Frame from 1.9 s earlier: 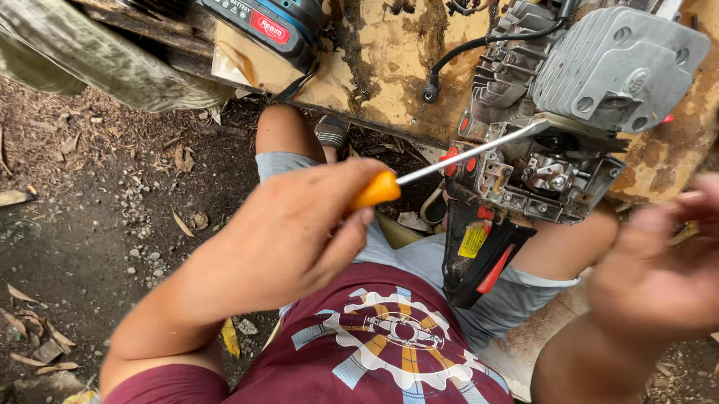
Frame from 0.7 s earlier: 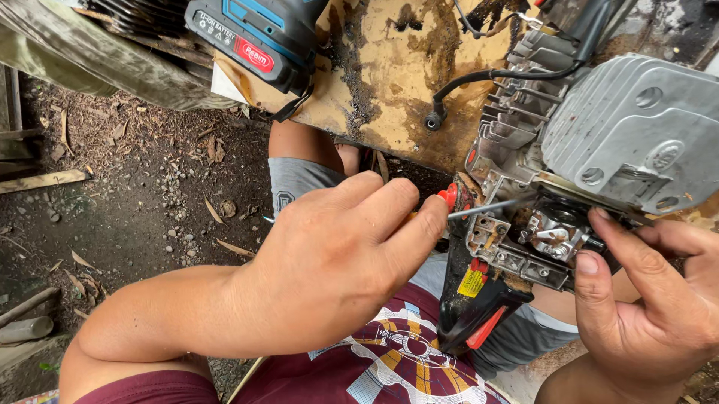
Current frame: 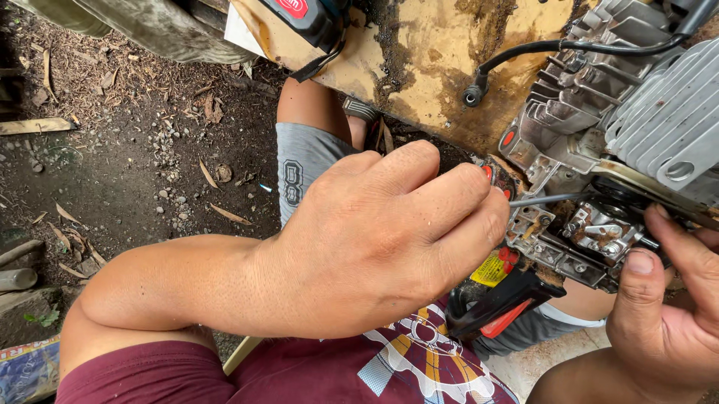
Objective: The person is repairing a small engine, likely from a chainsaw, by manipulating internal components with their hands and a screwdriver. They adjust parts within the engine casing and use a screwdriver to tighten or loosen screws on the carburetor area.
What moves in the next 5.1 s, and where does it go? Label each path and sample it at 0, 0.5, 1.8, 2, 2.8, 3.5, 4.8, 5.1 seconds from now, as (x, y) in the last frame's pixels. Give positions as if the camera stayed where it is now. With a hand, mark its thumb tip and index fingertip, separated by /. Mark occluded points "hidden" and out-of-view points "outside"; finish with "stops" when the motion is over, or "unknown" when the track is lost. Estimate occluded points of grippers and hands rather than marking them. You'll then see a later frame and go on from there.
orange-handled screwdriver: (517, 203) (502, 196) (509, 188) (507, 189) (488, 199) (453, 37) (476, 56) (476, 56)
left hand: (462, 247)/(495, 191) (457, 234)/(509, 180) (470, 210)/(528, 167) (467, 206)/(524, 167) (450, 216)/(508, 175) (436, 81)/(471, 33) (587, 176)/(580, 156) (592, 159)/(584, 147)
right hand: (632, 264)/(655, 232) (619, 264)/(646, 238) (609, 261)/(639, 236) (609, 259)/(636, 233) (605, 262)/(636, 238) (629, 271)/(643, 256) (643, 256)/(641, 237) (640, 253)/(642, 241)

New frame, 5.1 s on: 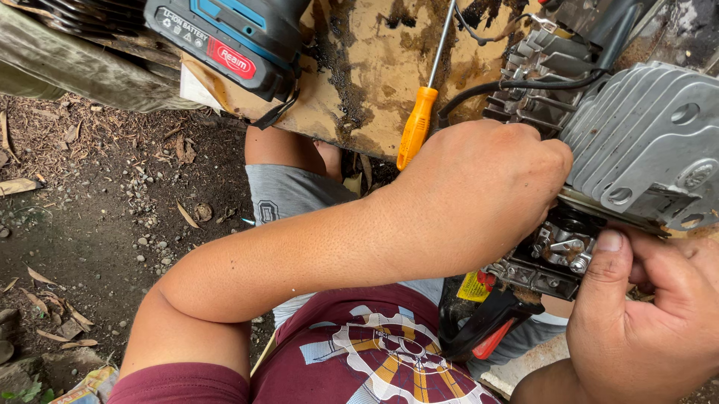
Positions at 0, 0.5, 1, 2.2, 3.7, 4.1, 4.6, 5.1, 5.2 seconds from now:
left hand: (544, 191)/(535, 180) (534, 188)/(534, 171) (549, 197)/(535, 179) (546, 192)/(533, 179) (541, 190)/(531, 186) (551, 196)/(531, 183) (591, 210)/(545, 187) stops
right hand: (611, 264)/(612, 251) (611, 253)/(609, 239) (611, 231)/(611, 244) (603, 228)/(618, 227) (597, 229)/(607, 221) (601, 230)/(607, 221) (601, 228)/(606, 217) stops

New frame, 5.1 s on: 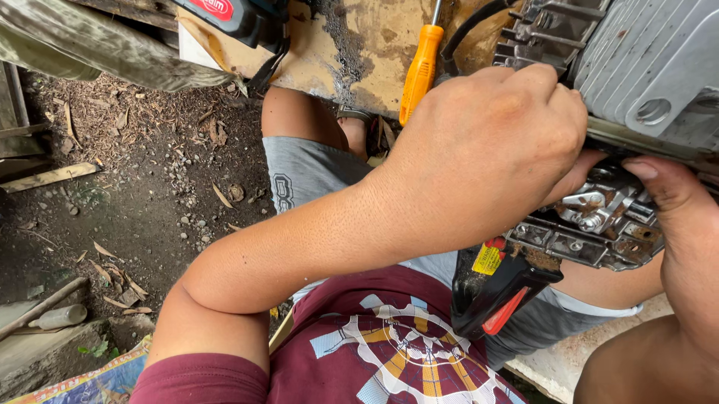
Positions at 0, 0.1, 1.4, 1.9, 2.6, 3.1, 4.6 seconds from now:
left hand: (596, 160)/(547, 135) (595, 159)/(546, 134) (573, 161)/(550, 131) (560, 141)/(554, 127) (567, 137)/(557, 118) (569, 163)/(547, 113) (579, 155)/(559, 116)
right hand: (636, 185)/(640, 174) (637, 186)/(640, 175) (638, 171)/(626, 165) (644, 168)/(630, 164) (622, 176)/(625, 167) (645, 156)/(629, 148) (641, 186)/(639, 171)

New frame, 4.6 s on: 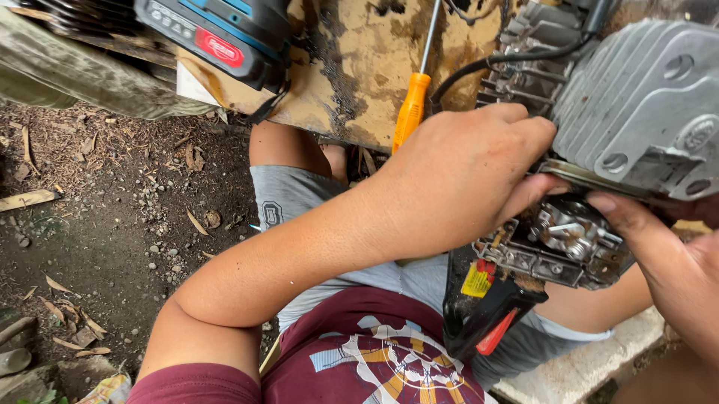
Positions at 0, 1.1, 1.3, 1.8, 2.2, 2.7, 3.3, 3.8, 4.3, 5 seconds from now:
small metal carburetor: (570, 233) (570, 233) (570, 233) (570, 233) (570, 233) (570, 233) (570, 233) (570, 233) (570, 233) (599, 256)
left hand: (554, 185)/(535, 151) (535, 186)/(523, 144) (536, 175)/(524, 140) (544, 186)/(528, 149) (532, 191)/(505, 160) (523, 188)/(504, 158) (517, 180)/(508, 159) (518, 182)/(507, 162) (521, 192)/(502, 160) (550, 259)/(592, 230)
right hand: (603, 207)/(600, 193) (581, 189)/(568, 184) (579, 189)/(566, 181) (586, 194)/(576, 173) (595, 283)/(620, 234) (541, 259)/(577, 216) (547, 266)/(575, 233) (539, 261)/(562, 227) (523, 254)/(583, 230) (560, 260)/(641, 241)

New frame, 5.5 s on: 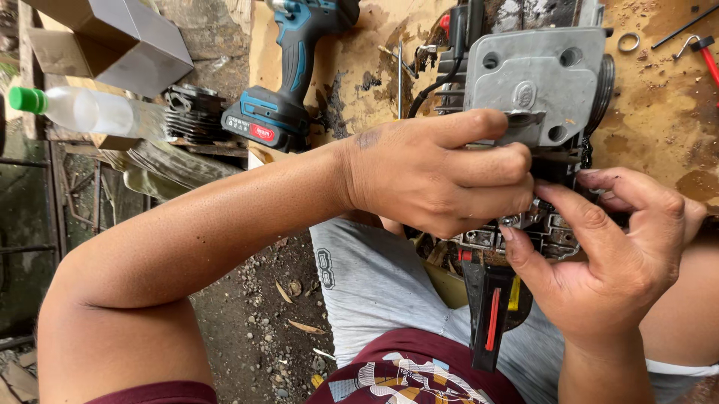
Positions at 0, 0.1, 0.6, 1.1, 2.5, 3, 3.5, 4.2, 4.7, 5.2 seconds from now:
small metal carburetor: (525, 215) (521, 217) (517, 213) (554, 184) hidden hidden hidden hidden hidden hidden
left hand: (455, 208)/(488, 181) (454, 208)/(486, 182) (469, 196)/(494, 183) (459, 183)/(490, 164) (518, 177)/(535, 167) unknown
right hand: (501, 223)/(547, 194) (503, 224)/(546, 193) (510, 222)/(530, 194) (591, 203)/(580, 183) (573, 226)/(555, 211) unknown

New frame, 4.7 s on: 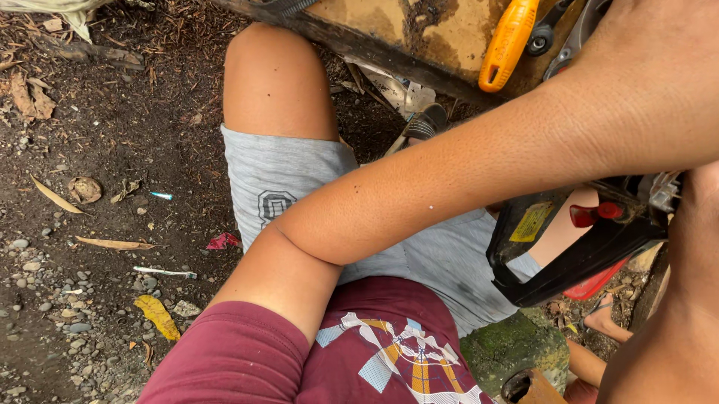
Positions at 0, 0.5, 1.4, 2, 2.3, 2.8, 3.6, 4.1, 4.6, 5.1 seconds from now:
small metal carburetor: hidden hidden hidden hidden hidden hidden (718, 167) (709, 159) outside (717, 147)
left hand: outside outside outside/(702, 88) outside/(714, 68) outside/(712, 60) outside (709, 90)/outside (700, 67)/outside (707, 152)/outside (681, 141)/(678, 123)
right hand: (716, 142)/(684, 136) outside/(690, 161) (712, 183)/(680, 164) (703, 136)/(700, 128) (691, 140)/(691, 127) (684, 137)/(695, 113) (677, 249)/outside (716, 194)/(717, 174) outside/(702, 153) (718, 172)/(707, 135)

